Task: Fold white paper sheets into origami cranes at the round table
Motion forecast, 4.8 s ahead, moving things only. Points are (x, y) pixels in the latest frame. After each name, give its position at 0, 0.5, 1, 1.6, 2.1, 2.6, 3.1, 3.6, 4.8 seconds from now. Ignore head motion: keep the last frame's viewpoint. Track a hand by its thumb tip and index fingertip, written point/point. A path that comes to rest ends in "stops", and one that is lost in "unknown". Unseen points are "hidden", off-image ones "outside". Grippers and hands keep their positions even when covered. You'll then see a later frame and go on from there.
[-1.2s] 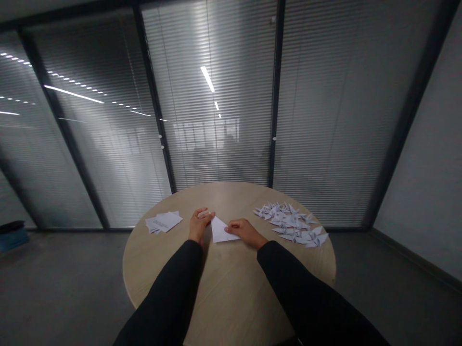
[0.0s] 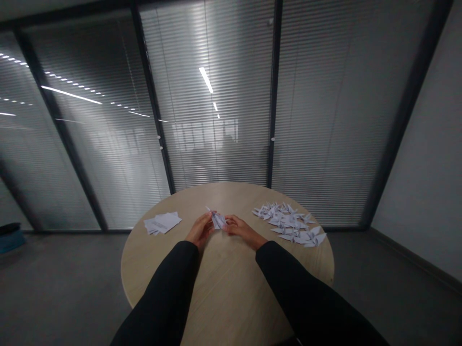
white origami paper sheet: (219, 220) (225, 219) (229, 226) (229, 234) (231, 228) (230, 223) (228, 222) (232, 226) (219, 223)
left hand: (213, 214)/(216, 213) (215, 215)/(219, 214) (220, 218)/(226, 222) (228, 230)/(223, 224) (225, 224)/(220, 219) (215, 218)/(209, 215) (212, 216)/(207, 214) (228, 233)/(224, 210) (219, 224)/(218, 222)
right hand: (224, 227)/(222, 220) (230, 216)/(227, 220) (232, 215)/(230, 219) (227, 221)/(228, 223) (232, 216)/(232, 218) (240, 209)/(236, 213) (241, 209)/(237, 214) (241, 212)/(239, 217) (227, 229)/(221, 225)

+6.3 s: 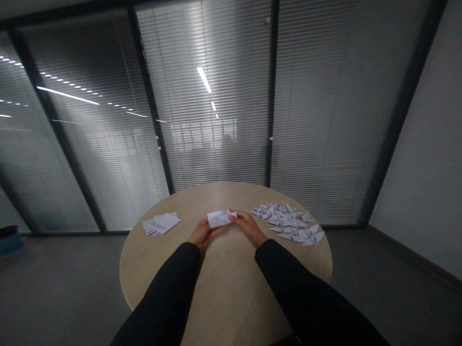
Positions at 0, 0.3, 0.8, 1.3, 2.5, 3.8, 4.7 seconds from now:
right hand: (229, 216)/(226, 213) (230, 215)/(228, 216) (232, 214)/(235, 219) (232, 214)/(238, 219) (230, 217)/(230, 219) (229, 215)/(230, 211) (230, 215)/(231, 213)

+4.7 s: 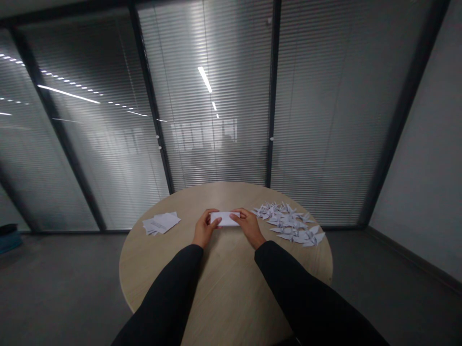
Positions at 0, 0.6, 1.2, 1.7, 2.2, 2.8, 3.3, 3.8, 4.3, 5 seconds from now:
left hand: (222, 218)/(218, 213) (224, 225)/(220, 213) (225, 225)/(219, 212) (224, 224)/(219, 211) (220, 220)/(212, 207) (219, 217)/(219, 223) (221, 218)/(220, 227) stops
right hand: (230, 215)/(231, 214) (227, 221)/(227, 221) (227, 220)/(227, 220) (227, 220)/(227, 220) (227, 224)/(227, 225) (225, 224)/(227, 226) (227, 221)/(228, 223) (228, 218)/(229, 220) stops

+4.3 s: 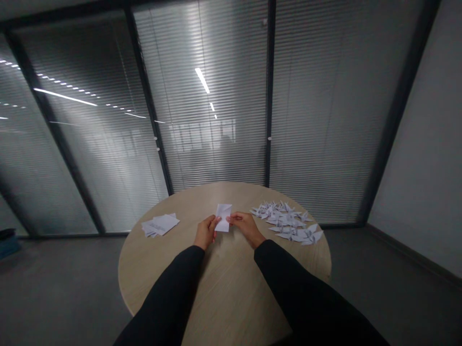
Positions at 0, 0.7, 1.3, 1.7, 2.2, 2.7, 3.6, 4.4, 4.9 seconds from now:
left hand: (221, 218)/(218, 228) (222, 219)/(219, 228) (223, 222)/(219, 226) (222, 219)/(219, 227) (215, 215)/(212, 224) (215, 215)/(213, 221) (205, 211)/(207, 223) (205, 212)/(207, 214) (203, 212)/(206, 213)
right hand: (226, 218)/(228, 220) (228, 216)/(229, 218) (225, 221)/(225, 220) (221, 229)/(220, 230) (219, 231)/(219, 234) (219, 231)/(219, 234) (218, 233)/(217, 235) stops

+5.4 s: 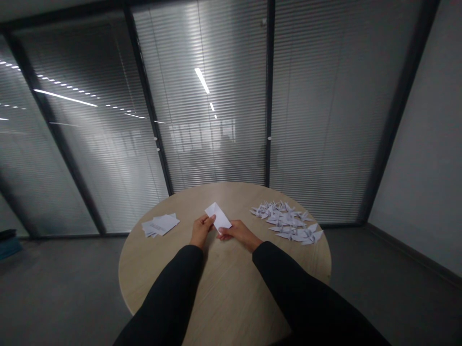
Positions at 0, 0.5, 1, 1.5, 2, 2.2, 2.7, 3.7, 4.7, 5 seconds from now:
white origami paper sheet: (218, 217) (215, 219) (215, 218) (224, 223) (226, 224) (226, 224) (225, 225) (226, 226) (222, 224) (224, 222)
left hand: (216, 216)/(217, 217) (215, 219)/(215, 219) (217, 220)/(217, 221) (224, 224)/(227, 225) (228, 227)/(229, 226) (227, 226)/(228, 225) (224, 223)/(226, 224) (225, 224)/(227, 225) (220, 217)/(217, 219) (219, 217)/(220, 221)
right hand: (219, 229)/(218, 229) (222, 231)/(217, 227) (221, 229)/(219, 227) (226, 219)/(224, 219) (227, 218)/(228, 214) (226, 219)/(226, 216) (226, 220)/(226, 219) (226, 219)/(226, 219) stops

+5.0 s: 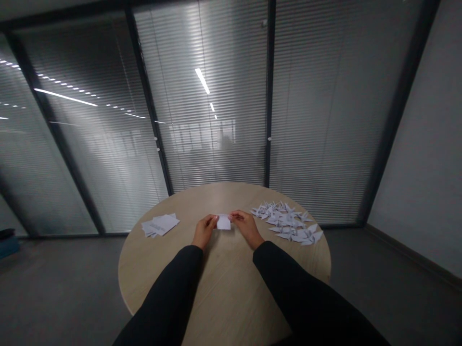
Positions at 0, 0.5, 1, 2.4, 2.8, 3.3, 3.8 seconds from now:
white origami paper sheet: (224, 222) (222, 220) (222, 220) (227, 229) (229, 232) (227, 228) (221, 225)
left hand: (219, 217)/(220, 221) (218, 216)/(219, 221) (219, 218)/(220, 218) (227, 225)/(227, 231) (228, 226)/(226, 235) (223, 222)/(222, 231) (217, 218)/(212, 230)

